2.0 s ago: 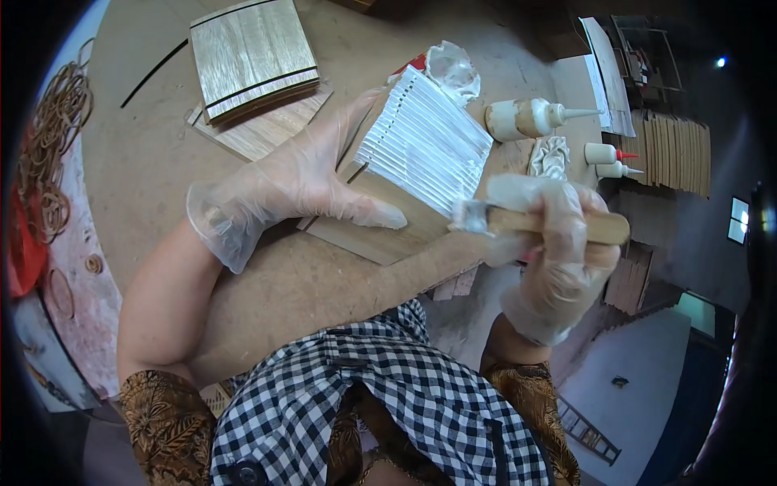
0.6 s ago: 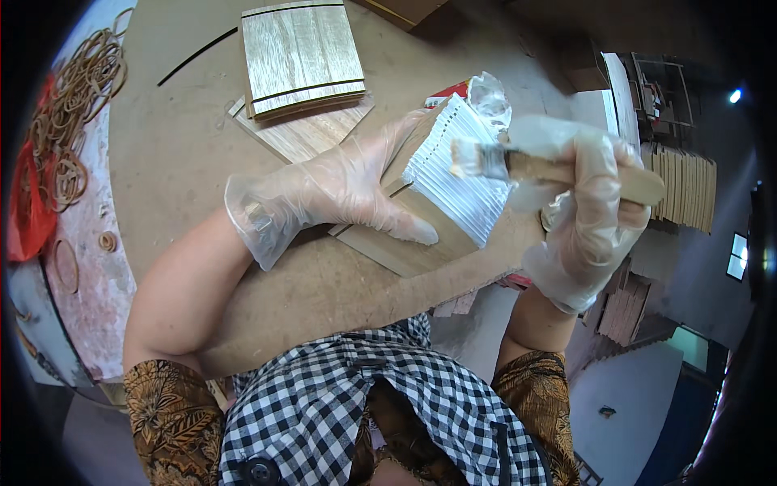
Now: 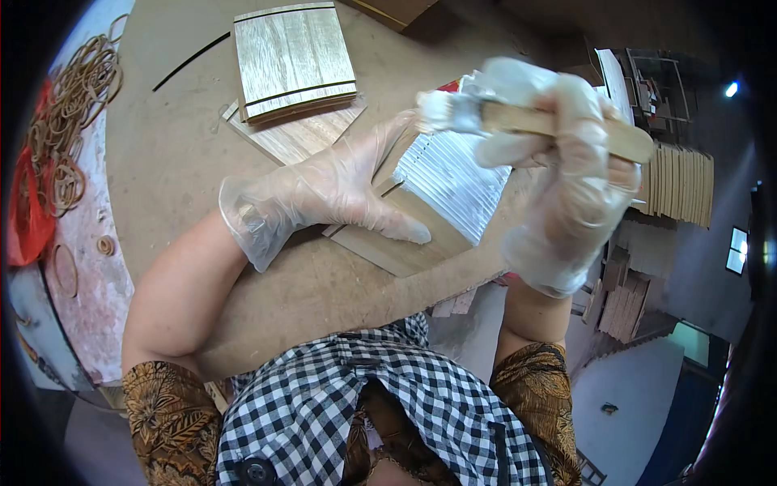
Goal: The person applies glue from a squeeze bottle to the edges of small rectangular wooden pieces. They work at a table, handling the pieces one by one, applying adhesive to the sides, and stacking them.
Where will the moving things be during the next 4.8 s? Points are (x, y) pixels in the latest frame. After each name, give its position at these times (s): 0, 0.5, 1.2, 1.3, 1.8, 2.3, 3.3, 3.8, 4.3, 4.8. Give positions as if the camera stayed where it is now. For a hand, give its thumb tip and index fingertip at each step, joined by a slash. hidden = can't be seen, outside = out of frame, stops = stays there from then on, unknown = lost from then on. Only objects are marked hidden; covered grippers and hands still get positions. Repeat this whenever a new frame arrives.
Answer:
wooden-handled glue brush: (532, 123) (498, 145) (557, 210) (543, 216) (567, 205) (580, 217) (541, 169) (566, 168) (526, 44) (552, 177)
thick stack of wooden panels with glued edges: (432, 194) (421, 214) (432, 190) stops
right hand: (571, 105)/(535, 93) (476, 109)/(466, 118) (597, 184)/(573, 181) (577, 196)/(556, 192) (602, 195)/(586, 190) (609, 204)/(587, 195) (561, 149)/(541, 150) (591, 146)/(560, 154) (540, 10)/(489, 23) (578, 158)/(554, 159)

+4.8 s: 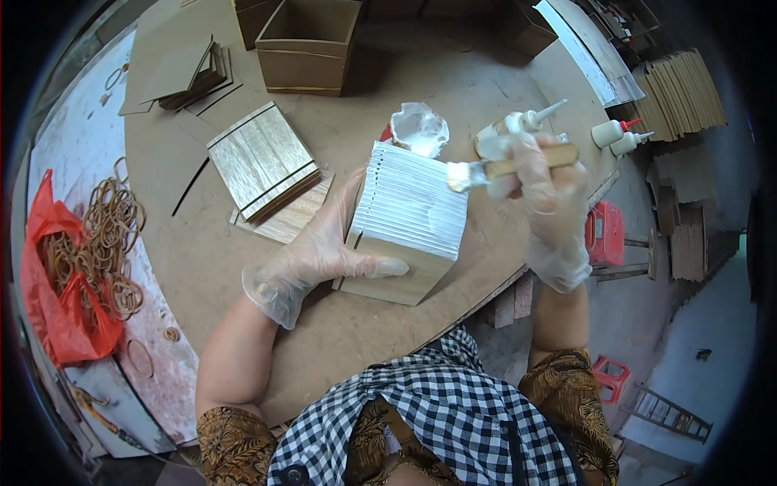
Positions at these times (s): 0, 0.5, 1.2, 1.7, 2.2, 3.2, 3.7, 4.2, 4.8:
wooden-handled glue brush: (510, 166) (510, 154) (496, 163) (395, 174) (450, 202) (453, 102) (470, 136) stops
thick stack of wooden panels with glued edges: (403, 224) (403, 223) (406, 224) (396, 239) (399, 224) (402, 222) (394, 227) (385, 248) (393, 239)
white cloth rag: (553, 152) (553, 152) (553, 152) (553, 152) (553, 152) (553, 152) (556, 163) (560, 192) (376, 297)
left hand: (404, 276)/(383, 167) (403, 278)/(383, 167) (406, 277)/(387, 162) (400, 282)/(390, 172) (403, 277)/(385, 164) (404, 276)/(384, 169) (405, 276)/(371, 173) (411, 292)/(340, 203) (418, 286)/(345, 188)
right hand: (523, 137)/(503, 148) (509, 121)/(491, 142) (505, 125)/(477, 144) (371, 162)/(370, 164) (432, 182)/(418, 199) (447, 76)/(436, 83) (556, 165)/(566, 153) (563, 192)/(566, 188) (370, 308)/(378, 293)

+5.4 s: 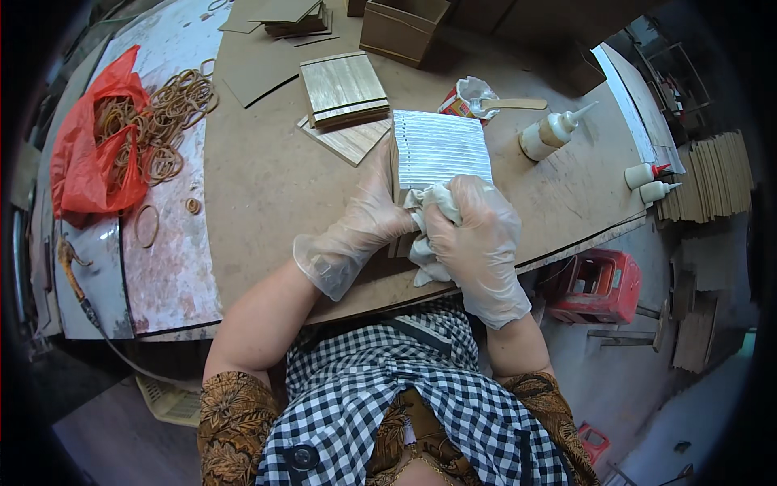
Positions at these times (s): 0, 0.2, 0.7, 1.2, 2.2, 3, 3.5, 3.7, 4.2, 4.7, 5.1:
thick stack of wooden panels with glued edges: (439, 170) (443, 173) (460, 177) (480, 181) (242, 210) stops
white cloth rag: (431, 225) (452, 230) (528, 226) (586, 167) (580, 166) stops
left hand: (449, 223)/(411, 129) (456, 217)/(421, 133) (457, 219)/(417, 136) (454, 215)/(420, 140) (118, 132)/(155, 82) (549, 215)/(583, 230) (550, 201)/(578, 205) (568, 206)/(587, 204) (567, 201)/(581, 195) (549, 229)/(565, 215) (561, 256)/(585, 246)
right hand: (431, 204)/(448, 205) (457, 206)/(469, 208) (549, 192)/(549, 206) (598, 197)/(615, 198) (419, 370)/(409, 373) (398, 347)/(391, 345) (399, 334)/(394, 334) (398, 331)/(395, 334) (392, 322)/(388, 327) (400, 333)/(399, 331) (583, 312)/(579, 306)

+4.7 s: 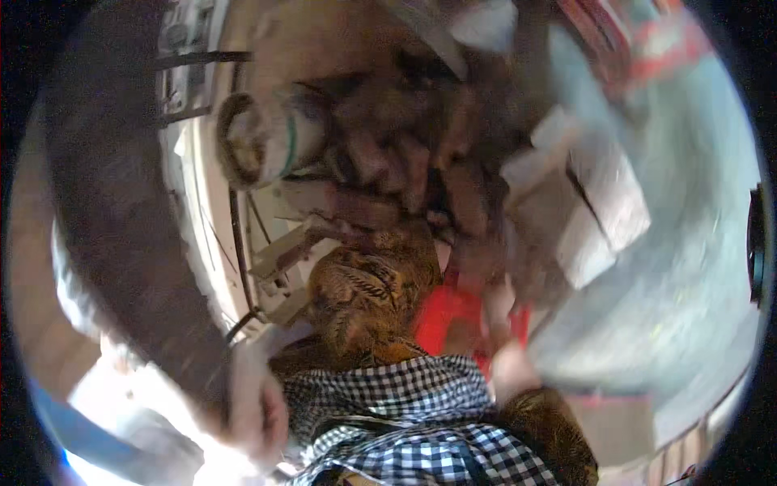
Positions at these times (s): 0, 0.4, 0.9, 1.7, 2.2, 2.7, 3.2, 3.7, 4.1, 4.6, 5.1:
large white squeeze glue bottle: (147, 331) (147, 331) (147, 331) (147, 331) (156, 180) (158, 153) (184, 402) (223, 425) (225, 426) (225, 418) (221, 414)
grooved rectangular wooden panel: hidden hidden (249, 436) (249, 436) (251, 436) (268, 437) (278, 419) (290, 403) (292, 400) (296, 398) (297, 396)
left hand: (243, 384)/(220, 342) (319, 339)/(292, 300) (301, 440)/(273, 443) (281, 421)/(237, 417) (278, 432)/(235, 419) (311, 430)/(243, 423) (317, 429)/(279, 414) (322, 420)/(300, 412) (323, 421)/(304, 410) stops
right hand: (489, 278)/(490, 274) (574, 336)/(558, 312) unknown

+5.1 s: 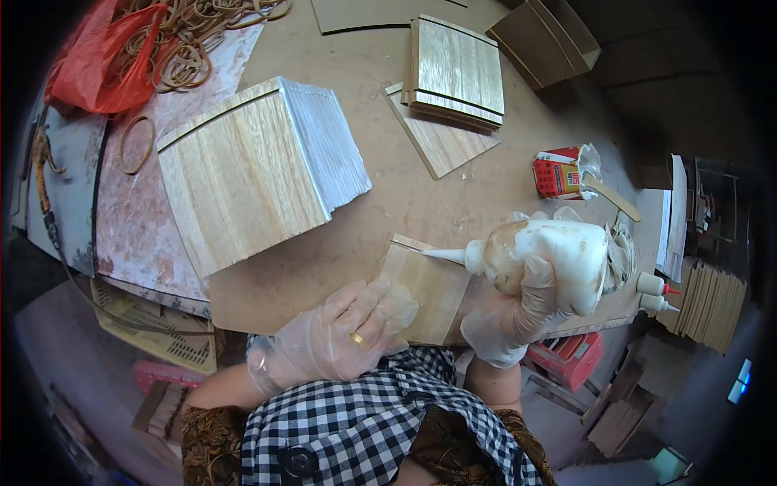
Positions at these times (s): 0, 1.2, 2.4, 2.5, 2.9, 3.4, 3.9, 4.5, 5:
large white squeeze glue bottle: (540, 260) (540, 249) (617, 265) (624, 264) (595, 263) (588, 269) (588, 290) (547, 258) (519, 254)
grooved rectangular wooden panel: (424, 290) (423, 292) (454, 230) (462, 230) (460, 218) stops
grooved rectangular wooden panel: (242, 177) (242, 177) (242, 177) (242, 177) (252, 171) (270, 253) (440, 295) (427, 285) (425, 286)
left hand: (396, 344)/(398, 316) (398, 349)/(391, 322) (444, 288)/(468, 257) (438, 288)/(467, 252) (248, 269)/(207, 107) (312, 356)/(184, 163) (397, 363)/(451, 239) (391, 335)/(414, 312) (391, 333)/(413, 311)
right hand: (540, 264)/(562, 215) (536, 245)/(558, 208) (612, 289)/(617, 243) (612, 291)/(621, 243) (568, 292)/(596, 231) (591, 294)/(586, 228) (578, 311)/(594, 250) (537, 256)/(559, 200) (476, 249)/(528, 197)

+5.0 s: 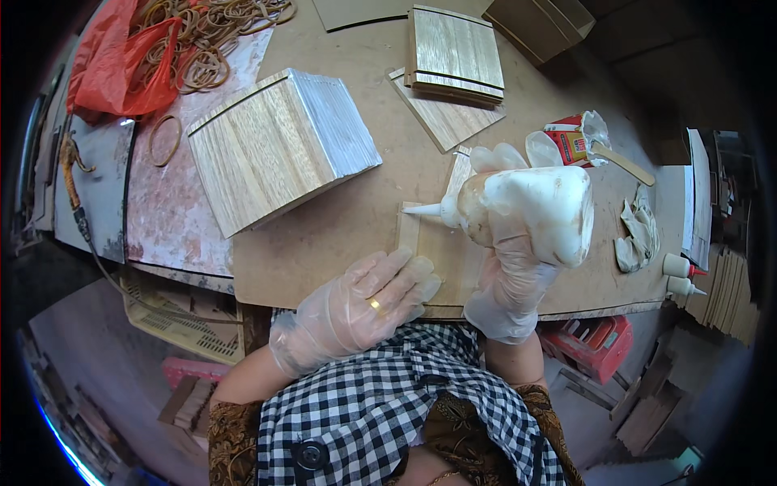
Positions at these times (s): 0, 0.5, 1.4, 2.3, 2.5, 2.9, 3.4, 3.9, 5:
large white squeeze glue bottle: (522, 213) (551, 225) (529, 207) (596, 239) (622, 255) (614, 251) (579, 244) (566, 242) (596, 255)
left hand: (409, 308)/(428, 283) (408, 305)/(428, 283) (401, 312)/(420, 290) (405, 314)/(433, 276) (408, 316)/(440, 211) (413, 305)/(455, 199) (409, 305)/(449, 206) unknown
right hand: (481, 212)/(531, 162) (525, 212)/(553, 167) (501, 200)/(536, 158) (592, 235)/(616, 203) (629, 253)/(629, 226) (598, 276)/(619, 223) (526, 268)/(595, 206) (502, 267)/(576, 205) (627, 271)/(602, 218)

